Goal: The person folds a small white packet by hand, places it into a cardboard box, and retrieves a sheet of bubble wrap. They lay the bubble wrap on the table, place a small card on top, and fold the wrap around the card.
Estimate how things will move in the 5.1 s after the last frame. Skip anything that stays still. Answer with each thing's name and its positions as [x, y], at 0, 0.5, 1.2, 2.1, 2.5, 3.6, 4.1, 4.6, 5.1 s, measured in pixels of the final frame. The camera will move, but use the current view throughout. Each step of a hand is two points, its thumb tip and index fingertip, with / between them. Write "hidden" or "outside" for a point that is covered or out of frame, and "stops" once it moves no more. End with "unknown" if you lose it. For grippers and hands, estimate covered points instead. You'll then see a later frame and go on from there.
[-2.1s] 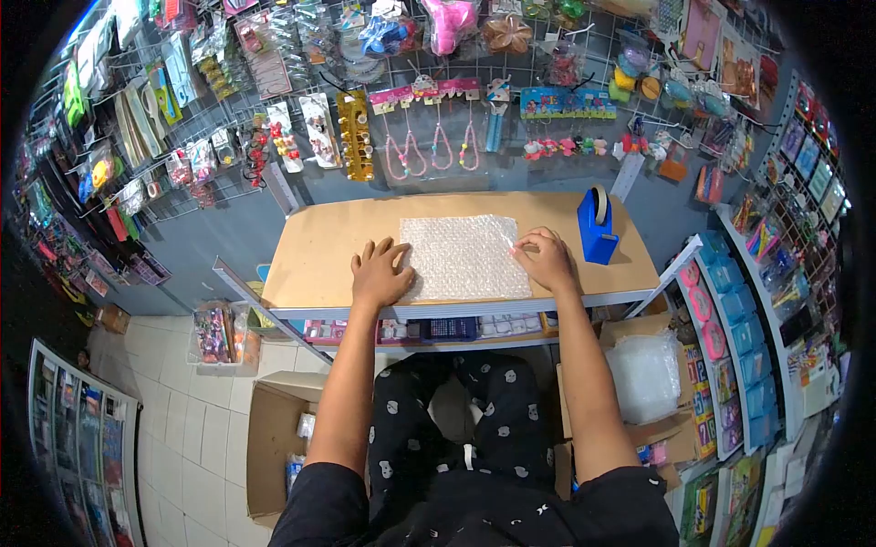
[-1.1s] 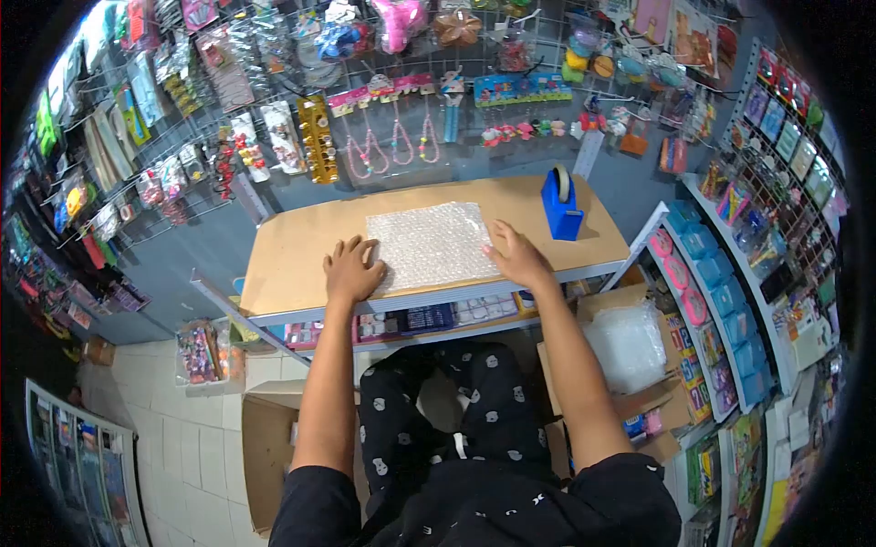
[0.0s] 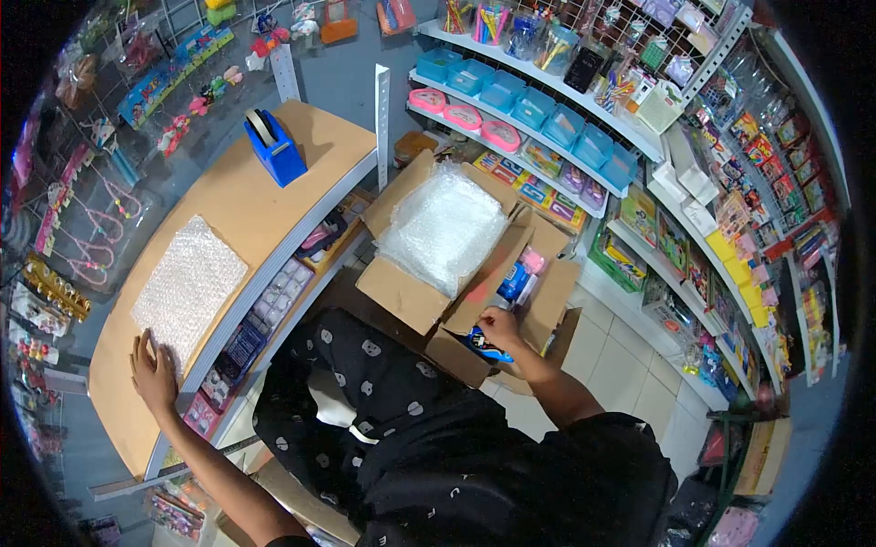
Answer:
small white printed card: hidden hidden hidden hidden [492, 310] [172, 284] [172, 299] stops
right hand: [475, 322]/[478, 317] [467, 300]/[467, 289] [487, 282]/[488, 286] [491, 281]/[488, 288] [497, 275]/[498, 278] [183, 286]/[177, 267] [186, 307]/[167, 276] [190, 300]/[178, 271] [188, 303]/[176, 278]

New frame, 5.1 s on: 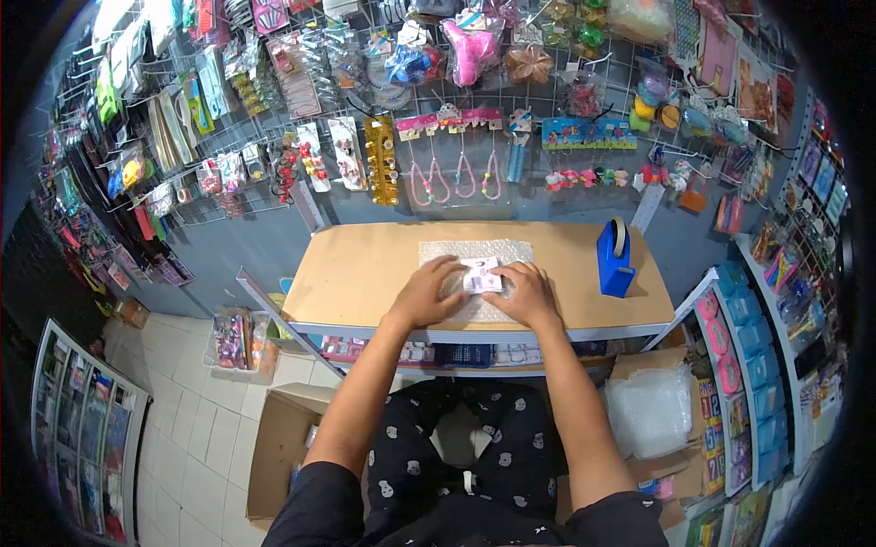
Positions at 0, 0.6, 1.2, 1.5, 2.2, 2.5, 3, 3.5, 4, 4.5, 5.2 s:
bubble wrap sheet: [475, 298] [475, 298] [492, 296] [497, 292] [486, 292] [470, 289] [461, 276] [464, 276] [461, 276] [455, 278] [450, 284]
left hand: [465, 296]/[465, 267] [466, 302]/[470, 279] [462, 301]/[462, 283] [461, 301]/[464, 284] [459, 303]/[464, 285] [460, 302]/[465, 284] [461, 294]/[461, 275] [462, 293]/[462, 279] [461, 295]/[461, 281] [445, 277]/[441, 265] [413, 286]/[401, 289]
right hand: [486, 296]/[494, 273] [534, 261]/[538, 264] [525, 281]/[539, 285] [531, 276]/[538, 280] [518, 266]/[523, 260] [504, 273]/[501, 268] [477, 301]/[478, 278] [479, 298]/[477, 276] [473, 291]/[474, 269] [478, 299]/[473, 280] [481, 299]/[477, 279]

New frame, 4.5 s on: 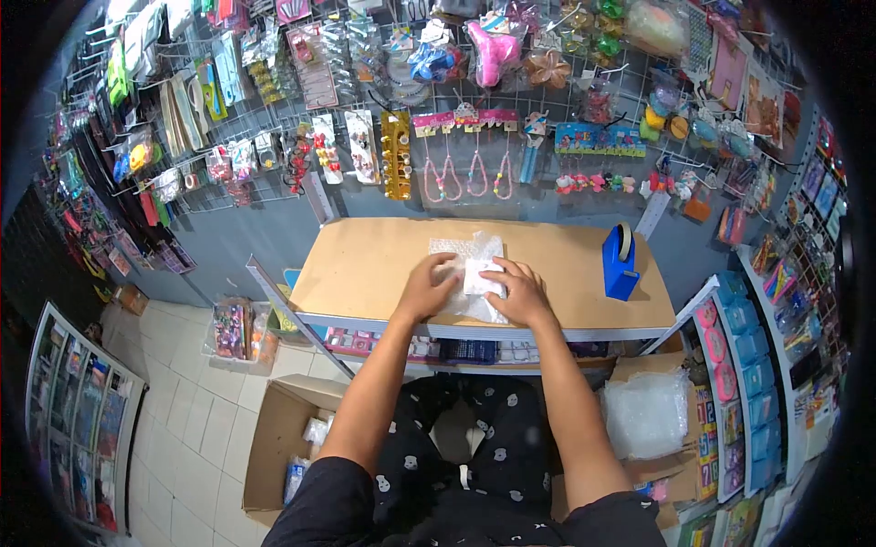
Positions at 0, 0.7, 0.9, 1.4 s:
left hand: [456, 273]/[452, 261] [423, 280]/[410, 283] [437, 287]/[425, 287] [442, 277]/[428, 265]

